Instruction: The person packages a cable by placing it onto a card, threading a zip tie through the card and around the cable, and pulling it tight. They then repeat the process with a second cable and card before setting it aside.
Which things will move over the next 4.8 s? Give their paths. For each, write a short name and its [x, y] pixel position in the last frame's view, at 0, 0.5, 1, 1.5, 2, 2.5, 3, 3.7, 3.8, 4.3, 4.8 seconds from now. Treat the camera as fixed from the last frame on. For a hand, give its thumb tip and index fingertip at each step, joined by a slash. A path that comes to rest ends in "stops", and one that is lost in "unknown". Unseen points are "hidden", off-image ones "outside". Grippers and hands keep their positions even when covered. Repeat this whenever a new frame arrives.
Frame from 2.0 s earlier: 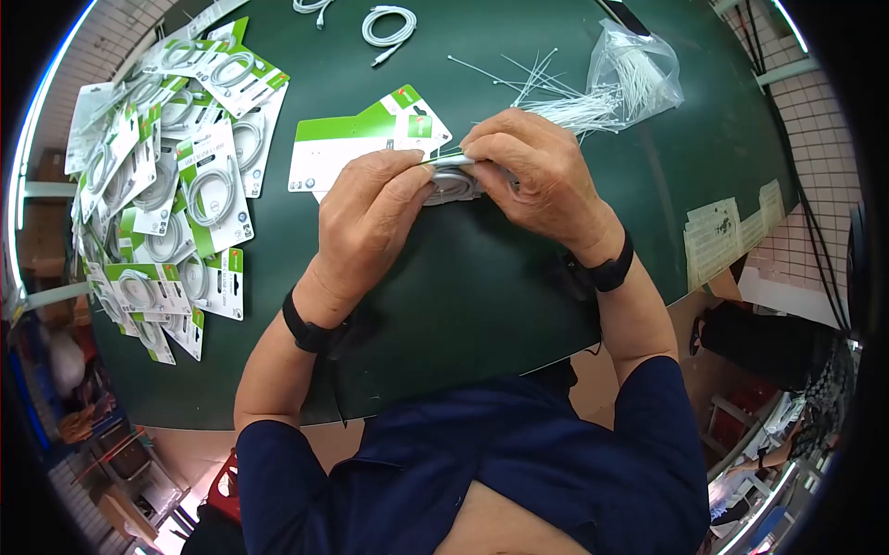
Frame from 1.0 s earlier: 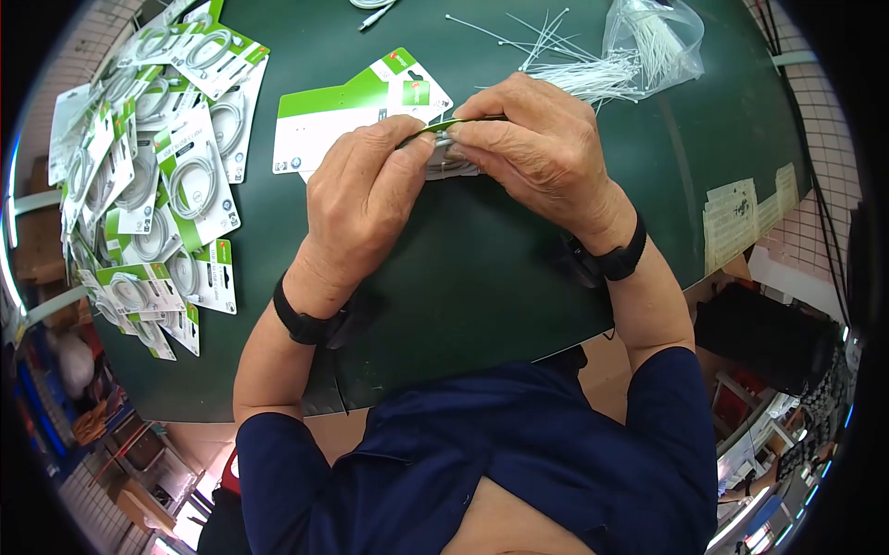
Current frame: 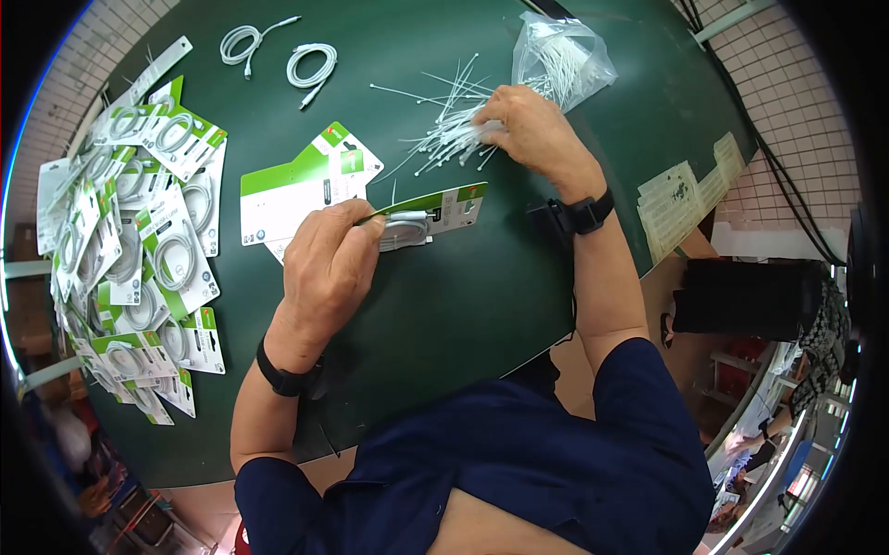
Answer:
green and white card with coiled white cable: [411, 222] [418, 229] [425, 235] [429, 240] [431, 244] [423, 248] stops
white zip tie: hidden hidden hidden hidden [457, 100] [417, 151] [405, 172] [402, 198] [403, 201] [406, 224] [402, 218]
left hand: [371, 229]/[374, 225] [378, 235]/[384, 228] [386, 242]/[392, 235] [391, 247]/[398, 242] [393, 254]/[399, 246] [389, 260]/[392, 251] [389, 251]/[392, 244] [389, 249]/[392, 245] [389, 252]/[391, 246] stops
right hand: [487, 131]/[482, 119] [484, 120]/[486, 118] [496, 108]/[494, 107] [501, 115]/[502, 115] [463, 113]/[460, 117] [412, 154]/[414, 158] [396, 183]/[401, 183] [393, 210]/[398, 210] [396, 199]/[396, 202] [398, 192]/[399, 211] [399, 226]/[388, 226]

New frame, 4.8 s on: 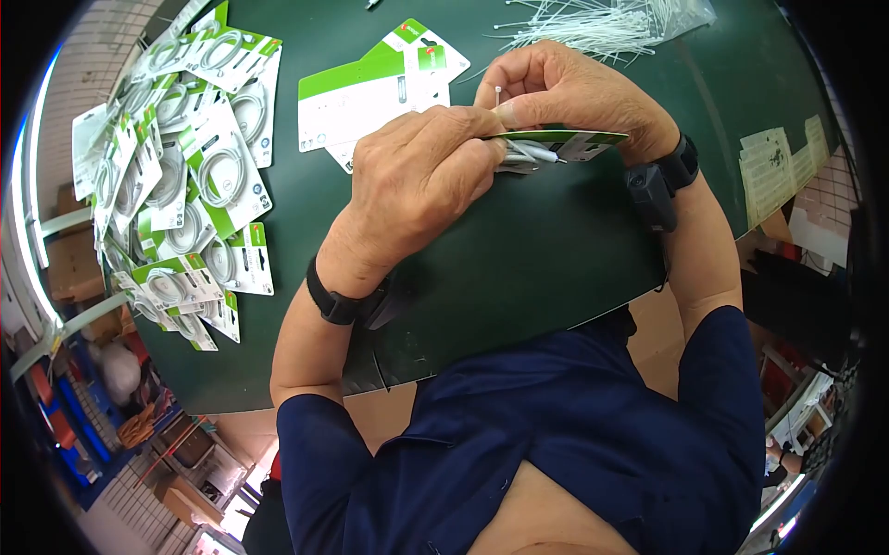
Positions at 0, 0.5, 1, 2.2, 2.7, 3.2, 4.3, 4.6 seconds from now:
green and white card with coiled white cable: [522, 150] [487, 145] [485, 137] [491, 154] [491, 154] [492, 154] [502, 164] [502, 167]
white zip tie: [497, 114] [458, 85] [454, 77] [475, 105] [464, 105] [464, 91] [464, 81] [464, 81]
left hand: [487, 152]/[485, 150] [453, 130]/[451, 116] [446, 124]/[446, 111] [456, 132]/[459, 118] [454, 133]/[462, 118] [456, 133]/[464, 115] [467, 145]/[471, 131] [465, 147]/[470, 134]
right hand: [494, 121]/[478, 123] [514, 106]/[498, 80] [506, 102]/[503, 83] [474, 127]/[472, 103] [475, 123]/[474, 101] [472, 105]/[476, 95] [467, 73]/[475, 68] [473, 92]/[465, 70]

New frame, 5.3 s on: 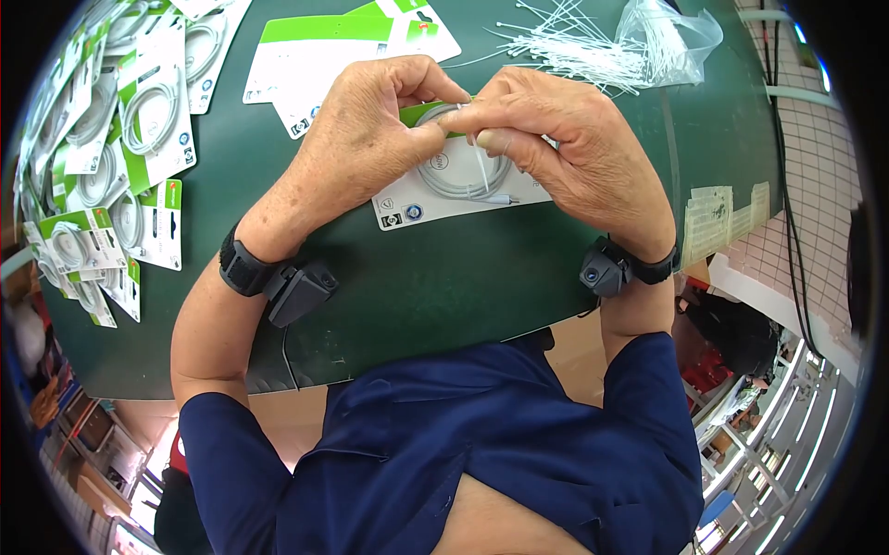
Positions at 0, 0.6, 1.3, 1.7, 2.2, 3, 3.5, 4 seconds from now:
green and white card with coiled white cable: [465, 158] [454, 146] [442, 143] [433, 142] [446, 151] [520, 153] [499, 215] [483, 199]
white zip tie: [476, 144] [464, 105] [455, 102] [451, 101] [451, 108] [447, 105] [475, 132] [457, 141]
left hand: [439, 123]/[455, 109] [423, 112]/[445, 94] [405, 111]/[427, 92] [394, 110]/[426, 92] [410, 119]/[437, 99] [433, 112]/[473, 73] [431, 190]/[495, 166] [453, 217]/[475, 176]
right hand: [482, 142]/[452, 125] [472, 119]/[471, 101] [458, 135]/[500, 144] [452, 134]/[490, 143] [470, 129]/[462, 129] [591, 108]/[490, 89] [495, 128]/[500, 119] [476, 131]/[486, 130]

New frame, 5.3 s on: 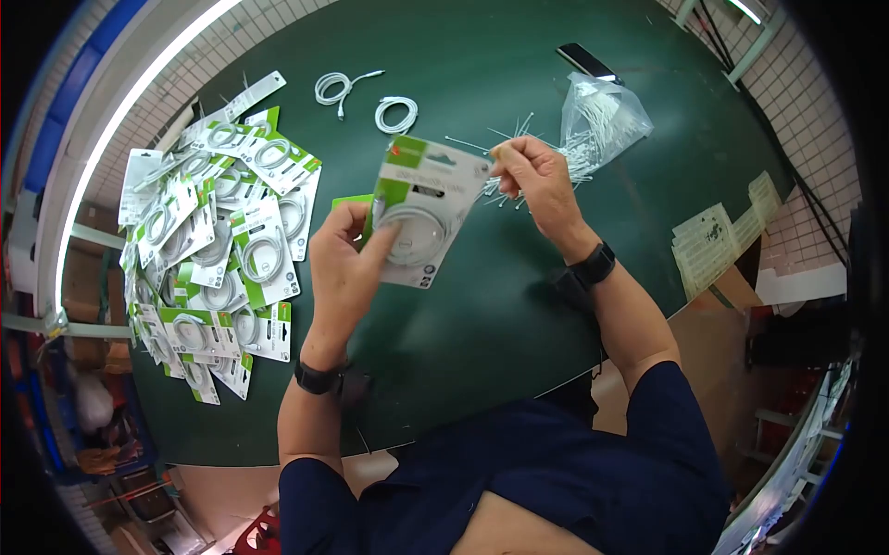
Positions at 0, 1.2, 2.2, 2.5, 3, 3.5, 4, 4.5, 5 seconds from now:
green and white card with coiled white cable: [421, 215] [450, 210] [459, 210] [455, 213] [451, 202] [491, 167] [469, 185] [448, 192] [461, 215]
left hand: [402, 229]/[391, 216] [458, 214]/[457, 187] [448, 209]/[449, 196] [434, 208]/[436, 198] [428, 183]/[425, 175] [459, 209]/[443, 178] [446, 219]/[433, 194] [416, 215]/[402, 183] [438, 227]/[431, 200]
right hand: [499, 155]/[493, 156] [457, 203]/[449, 192] [463, 198]/[450, 184] [460, 203]/[455, 181] [459, 202]/[449, 173] [511, 162]/[503, 131] [475, 184]/[471, 164] [498, 161]/[505, 129] [470, 205]/[467, 191]

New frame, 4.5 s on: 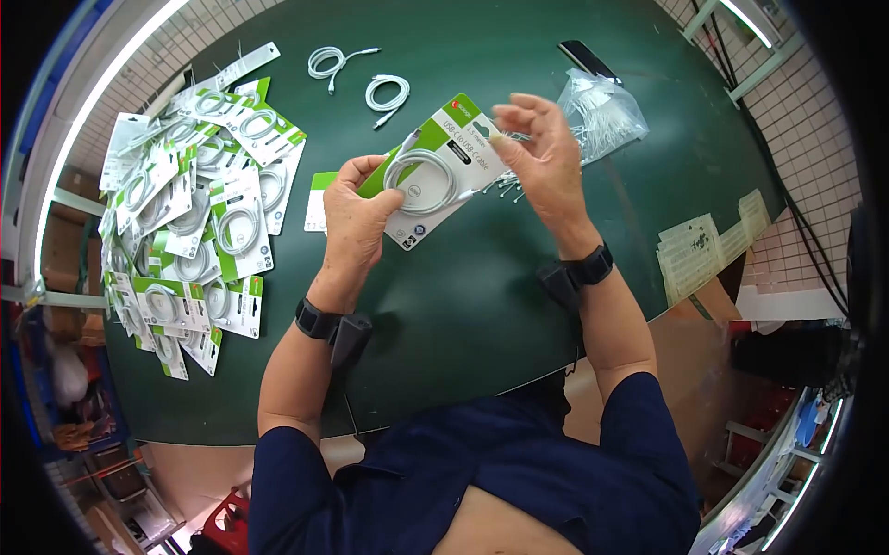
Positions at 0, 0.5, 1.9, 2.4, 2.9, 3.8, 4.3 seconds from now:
green and white card with coiled white cable: [432, 172] [444, 197] [432, 197] [438, 206] [392, 166] [353, 146] [383, 163]
white zip tie: hidden hidden hidden hidden hidden [347, 109] [376, 109]
left hand: [397, 193]/[385, 160] [419, 207]/[414, 179] [421, 189]/[395, 165] [418, 194]/[414, 174] [373, 170]/[375, 152] [335, 160]/[341, 140] [385, 179]/[384, 151]
right hand: [487, 143]/[497, 112] [454, 187]/[452, 172] [444, 184]/[444, 174] [444, 184]/[446, 184] [493, 156]/[494, 152] [511, 165]/[513, 163] [508, 134]/[509, 136]

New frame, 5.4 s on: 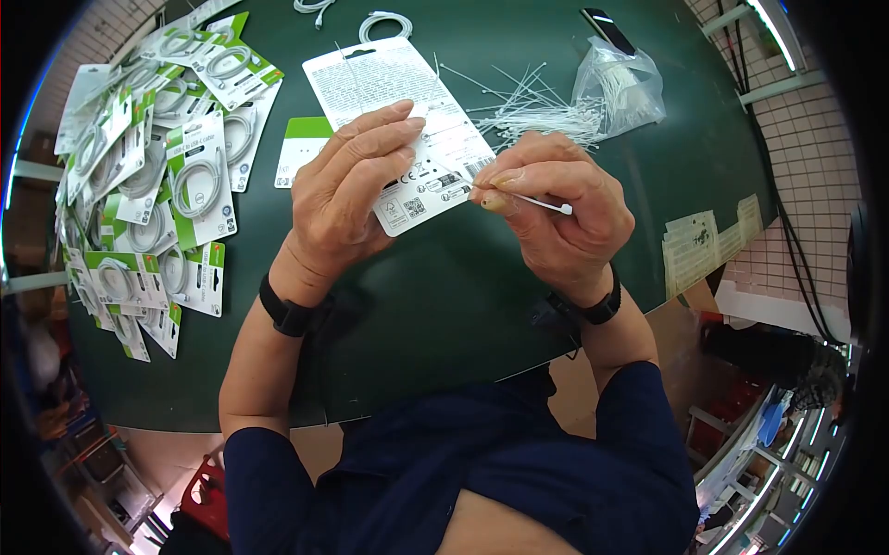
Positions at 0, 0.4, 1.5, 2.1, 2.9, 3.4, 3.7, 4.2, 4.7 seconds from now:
green and white card with coiled white cable: [397, 135] [397, 137] [490, 252] [431, 196] [441, 197] [428, 171] [425, 170] [431, 176] [457, 200]
white zip tie: [438, 72] [437, 71] [475, 155] hidden hidden hidden [480, 172] hidden hidden
white zip tie: [525, 198] [531, 192] [563, 193] [408, 76] [441, 170] [440, 175] [443, 189] [444, 198] [490, 152]
left hand: [430, 174]/[406, 158] [425, 173]/[404, 159] [476, 239]/[499, 228] [387, 132]/[413, 116] [417, 149]/[431, 124] [407, 148]/[409, 112] [399, 142]/[405, 107] [408, 150]/[409, 106] [442, 171]/[441, 130]
right hand: [477, 197]/[502, 180] [480, 192]/[502, 173] [519, 236]/[521, 217] [475, 182]/[469, 168] [457, 172]/[458, 163] [450, 202]/[456, 194] [443, 238]/[459, 238] [434, 227]/[451, 225] [474, 170]/[490, 152]

